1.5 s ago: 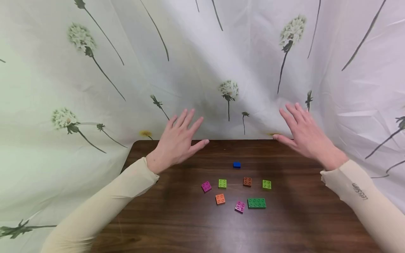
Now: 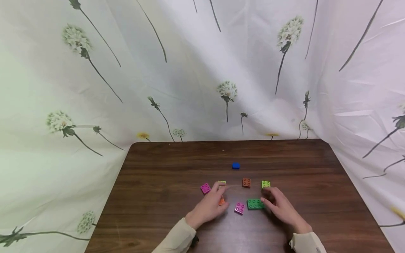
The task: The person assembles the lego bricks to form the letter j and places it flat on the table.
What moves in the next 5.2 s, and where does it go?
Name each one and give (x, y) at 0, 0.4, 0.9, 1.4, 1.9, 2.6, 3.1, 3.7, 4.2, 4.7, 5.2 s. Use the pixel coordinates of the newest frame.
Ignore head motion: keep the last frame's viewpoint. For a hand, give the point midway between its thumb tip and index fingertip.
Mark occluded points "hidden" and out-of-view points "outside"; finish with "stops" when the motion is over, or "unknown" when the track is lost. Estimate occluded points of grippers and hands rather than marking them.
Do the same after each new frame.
long dark green lego brick: (256, 204) (256, 204) (255, 204) (255, 203) (254, 201) (244, 199) (241, 197) stops
magenta square lego brick: (239, 208) (239, 208) (239, 207) (239, 207) (238, 205) (232, 199) stops
orange square lego brick: (221, 201) (221, 201) (221, 201) (221, 201) (221, 201) (215, 196) stops
left hand: (221, 195) (231, 206) (232, 206) (234, 207) (232, 206) (226, 199) stops
right hand: (254, 193) (249, 198) (246, 201) (246, 202) (245, 200) (234, 198) (231, 197) (229, 198) (229, 198) (229, 198) (232, 195)

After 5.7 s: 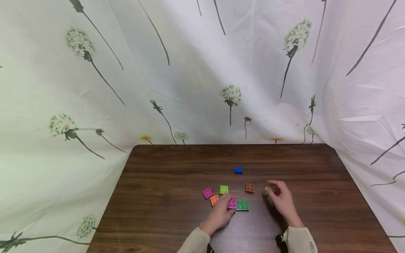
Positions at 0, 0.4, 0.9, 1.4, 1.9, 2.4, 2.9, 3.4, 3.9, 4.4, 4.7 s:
lime square lego brick: (270, 190) (269, 191) (270, 192) (271, 192) (266, 194) (255, 199) (251, 203) stops
right hand: (258, 186) (259, 189) (260, 192) (260, 192) (255, 192) (244, 198) (238, 202) (236, 205) stops

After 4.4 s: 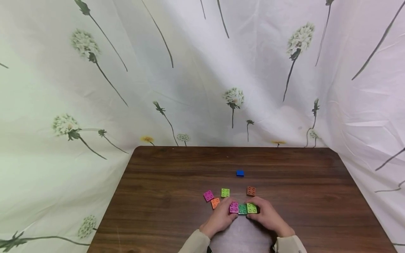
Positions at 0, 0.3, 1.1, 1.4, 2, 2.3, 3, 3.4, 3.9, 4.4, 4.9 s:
orange square lego brick: (216, 203) (216, 203) (216, 202) (216, 203) (219, 207) (219, 208) (218, 208) (217, 204) (221, 199) (235, 201) (243, 203)
left hand: (229, 209) (229, 210) (215, 199) (211, 203) (213, 207) (213, 207) (212, 208) (212, 204) (215, 199) (229, 202) (237, 205)

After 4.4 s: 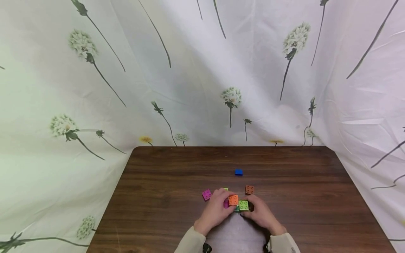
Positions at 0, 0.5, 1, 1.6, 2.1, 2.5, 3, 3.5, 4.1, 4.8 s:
orange square lego brick: (234, 200) (242, 202) stops
left hand: (228, 201) (235, 204) (237, 204) (236, 205) (236, 205) (236, 205) (236, 206) (236, 206) (235, 204) (204, 190)

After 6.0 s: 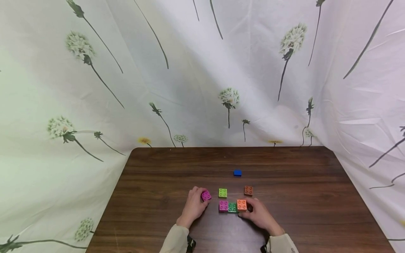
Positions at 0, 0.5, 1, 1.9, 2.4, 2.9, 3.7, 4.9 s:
magenta square lego brick: (206, 195) (206, 195) (210, 192) (230, 196) (238, 201) (242, 203) stops
left hand: (200, 196) (200, 195) (205, 191) (225, 197) (232, 202) (236, 204) stops

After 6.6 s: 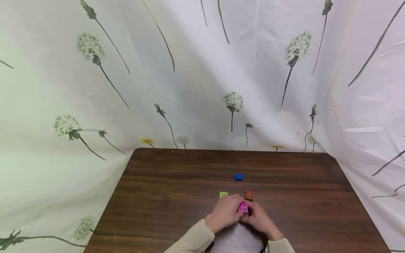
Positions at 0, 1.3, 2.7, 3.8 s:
left hand: (234, 209) (209, 195) (211, 195) (207, 196)

